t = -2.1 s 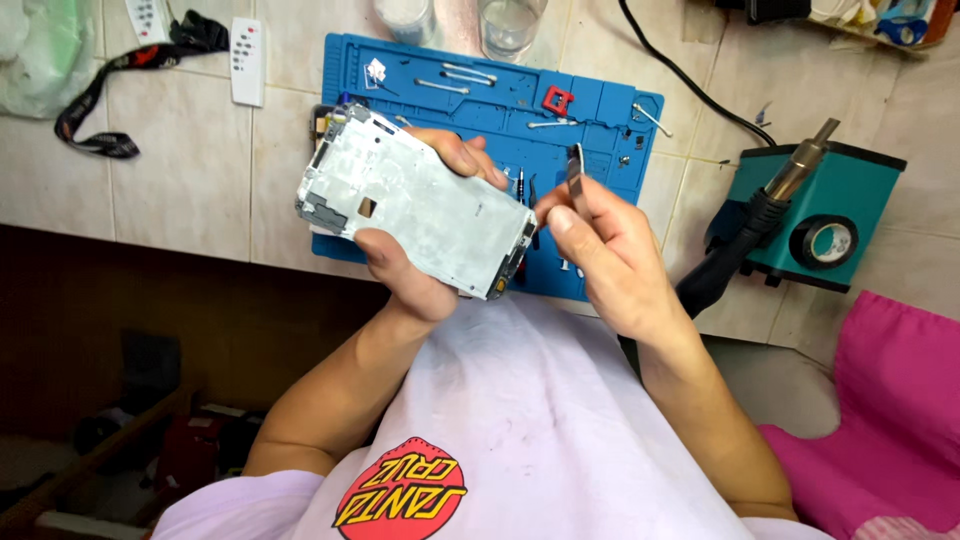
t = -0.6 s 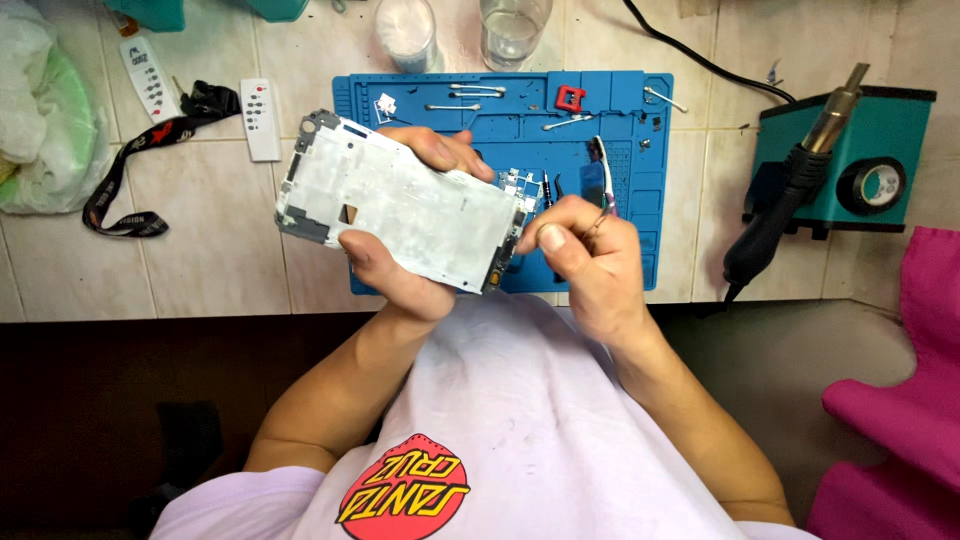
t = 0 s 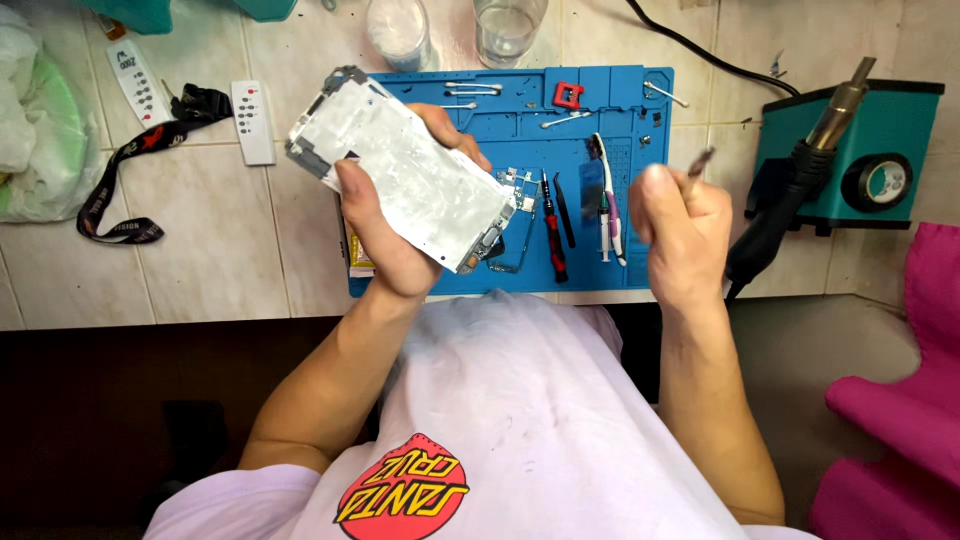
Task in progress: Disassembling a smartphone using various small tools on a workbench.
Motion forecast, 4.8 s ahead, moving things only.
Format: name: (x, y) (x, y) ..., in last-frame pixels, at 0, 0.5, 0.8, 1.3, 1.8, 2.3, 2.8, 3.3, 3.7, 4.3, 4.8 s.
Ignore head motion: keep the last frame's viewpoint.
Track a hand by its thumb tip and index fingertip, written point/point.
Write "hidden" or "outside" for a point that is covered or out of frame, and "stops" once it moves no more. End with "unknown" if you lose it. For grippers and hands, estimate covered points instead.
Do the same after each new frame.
silver smartphone frame: (402, 171) (495, 255) (530, 293) (532, 302) (449, 184) (489, 189) (499, 183) (525, 179) (524, 179) (516, 183) (515, 177)
flat metal pry tool: (696, 168) (682, 164) (657, 196) (615, 179) (590, 168) (574, 197) stops
white and purple toothbrush: (610, 198) (610, 198) (610, 198) (610, 198) (610, 198) (627, 179) (630, 195) (648, 186) (658, 191) (634, 199) (634, 199)
syringe with green needle hub: (605, 233) (605, 233) (605, 233) (605, 233) (605, 233) (605, 233) (605, 233) (605, 233) (605, 233) (593, 250) (714, 242)
left hand: (344, 169)/(441, 141) (411, 240)/(555, 270) (469, 275)/(579, 322) (509, 271)/(571, 321) (393, 156)/(513, 176) (424, 156)/(545, 129) (444, 135)/(534, 103) (458, 122)/(573, 155) (466, 124)/(568, 154) (457, 134)/(555, 107) (432, 129)/(558, 76)
right hand: (647, 173)/(658, 232) (630, 167)/(616, 136) (588, 219)/(578, 194) (538, 203)/(622, 220) (590, 178)/(600, 187) (597, 215)/(621, 208) (596, 250)/(616, 245) (585, 268)/(612, 225) (590, 270)/(614, 230) (572, 271)/(597, 228) (782, 246)/(747, 242)

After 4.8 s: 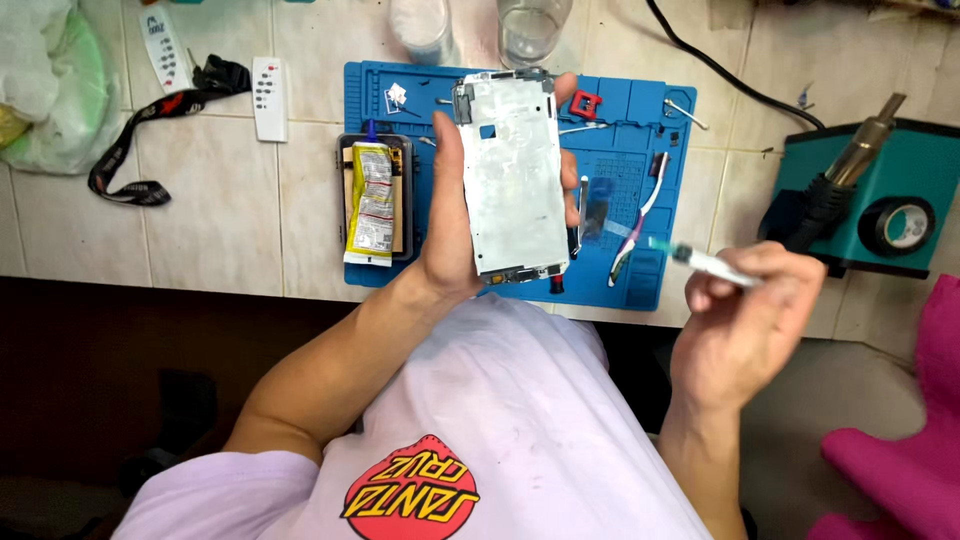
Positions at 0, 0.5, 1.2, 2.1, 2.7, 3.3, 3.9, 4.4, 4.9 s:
silver smartphone frame: (513, 177) (503, 177) (502, 177) (516, 174) (512, 167) (507, 165) (536, 204) (570, 271) (567, 265)
syringe with green needle hub: (711, 266) (681, 296) (691, 293) (625, 305) (648, 302) (664, 298) (767, 258) (714, 203) (730, 197)
left hand: (432, 117)/(569, 80) (411, 115)/(567, 67) (407, 120)/(566, 66) (419, 119)/(569, 62) (412, 117)/(568, 57) (408, 113)/(565, 55) (448, 139)/(595, 77) (509, 205)/(639, 148) (505, 200)/(630, 138)
right hand: (783, 278)/(749, 271) (718, 290)/(731, 291) (729, 282)/(741, 293) (668, 296)/(688, 295) (694, 292)/(715, 294) (710, 290)/(734, 296) (819, 257)/(831, 265) (754, 196)/(762, 207) (772, 192)/(783, 207)

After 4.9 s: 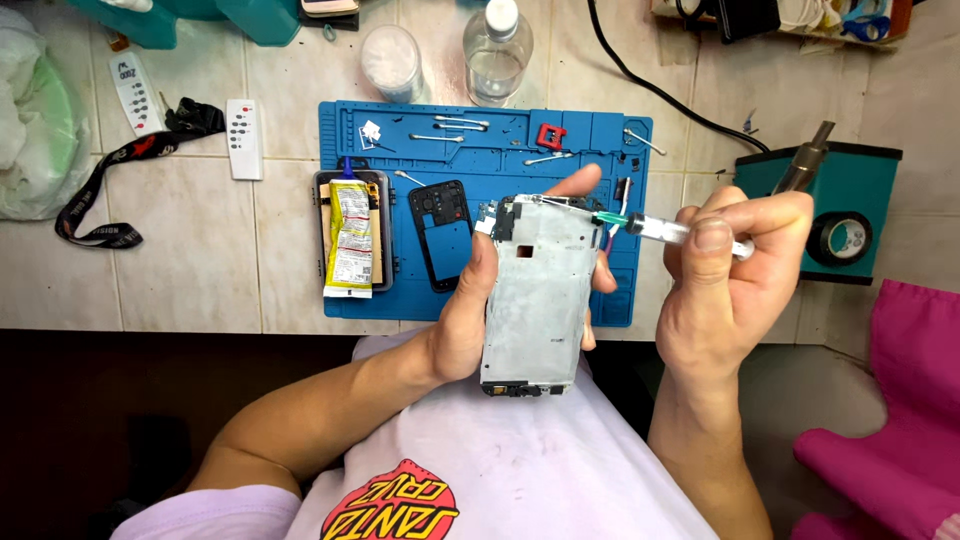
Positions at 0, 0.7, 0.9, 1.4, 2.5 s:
silver smartphone frame: (538, 295) (538, 290) (539, 289) (542, 292) (490, 255)
syringe with green needle hub: (675, 233) (709, 245) (715, 248) (690, 247) (567, 231)
left hand: (477, 240)/(589, 175) (475, 235)/(580, 169) (479, 234)/(581, 167) (484, 238)/(587, 175) (496, 235)/(470, 206)
right hand: (714, 224)/(726, 235) (753, 236)/(761, 247) (761, 242)/(766, 253) (732, 237)/(745, 252) (565, 239)/(580, 206)

